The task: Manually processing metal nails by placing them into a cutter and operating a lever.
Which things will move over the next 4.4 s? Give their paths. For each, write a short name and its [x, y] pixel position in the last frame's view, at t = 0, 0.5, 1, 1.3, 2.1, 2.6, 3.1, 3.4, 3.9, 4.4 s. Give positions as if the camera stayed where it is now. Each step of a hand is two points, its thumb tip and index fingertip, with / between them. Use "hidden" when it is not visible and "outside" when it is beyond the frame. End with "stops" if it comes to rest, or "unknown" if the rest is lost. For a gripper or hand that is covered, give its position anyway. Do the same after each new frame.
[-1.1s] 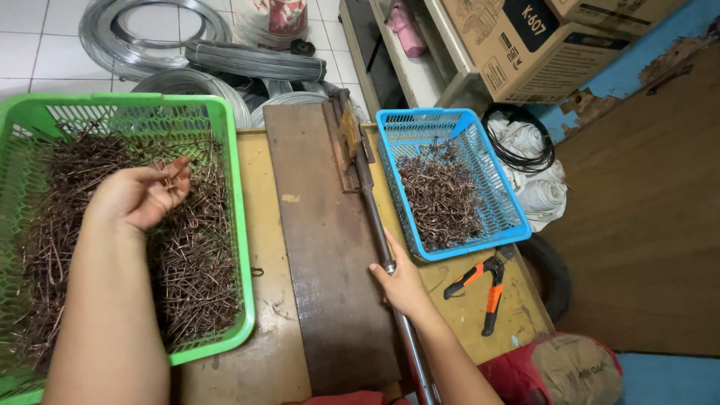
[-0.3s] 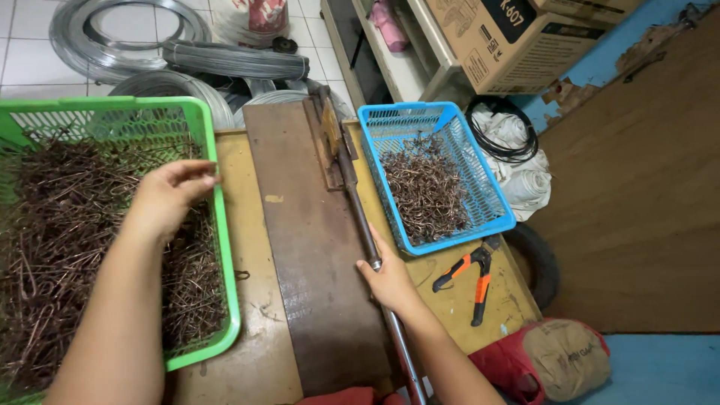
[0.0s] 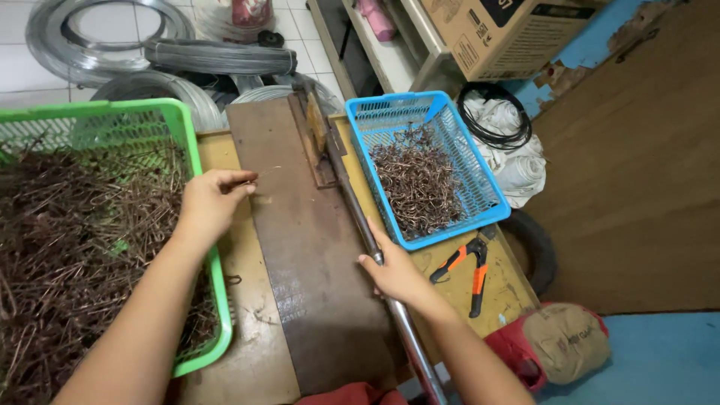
long metal cutter lever: [371, 243] [381, 209] [383, 211] [383, 212] [381, 221] [374, 241] [372, 245] [380, 232] [386, 223] [375, 240]
bent copper-colored nail: [268, 171] [295, 146] [298, 142] [298, 144] [308, 145] [305, 141] [296, 140] [299, 143] [304, 148] [310, 147]
left hand: [252, 189]/[252, 172] [286, 159]/[286, 145] [283, 156]/[283, 142] [282, 154]/[285, 142] [300, 158]/[299, 146] [298, 144]/[293, 134] [287, 134]/[291, 142] [285, 139]/[291, 147] [294, 148]/[299, 155] [305, 148]/[307, 152]
right hand: [361, 259]/[364, 219] [376, 227]/[374, 184] [377, 231]/[375, 184] [377, 233]/[374, 183] [373, 241]/[372, 191] [362, 259]/[366, 210] [361, 262]/[366, 218] [370, 250]/[380, 201] [377, 242]/[381, 189] [359, 248]/[371, 202]

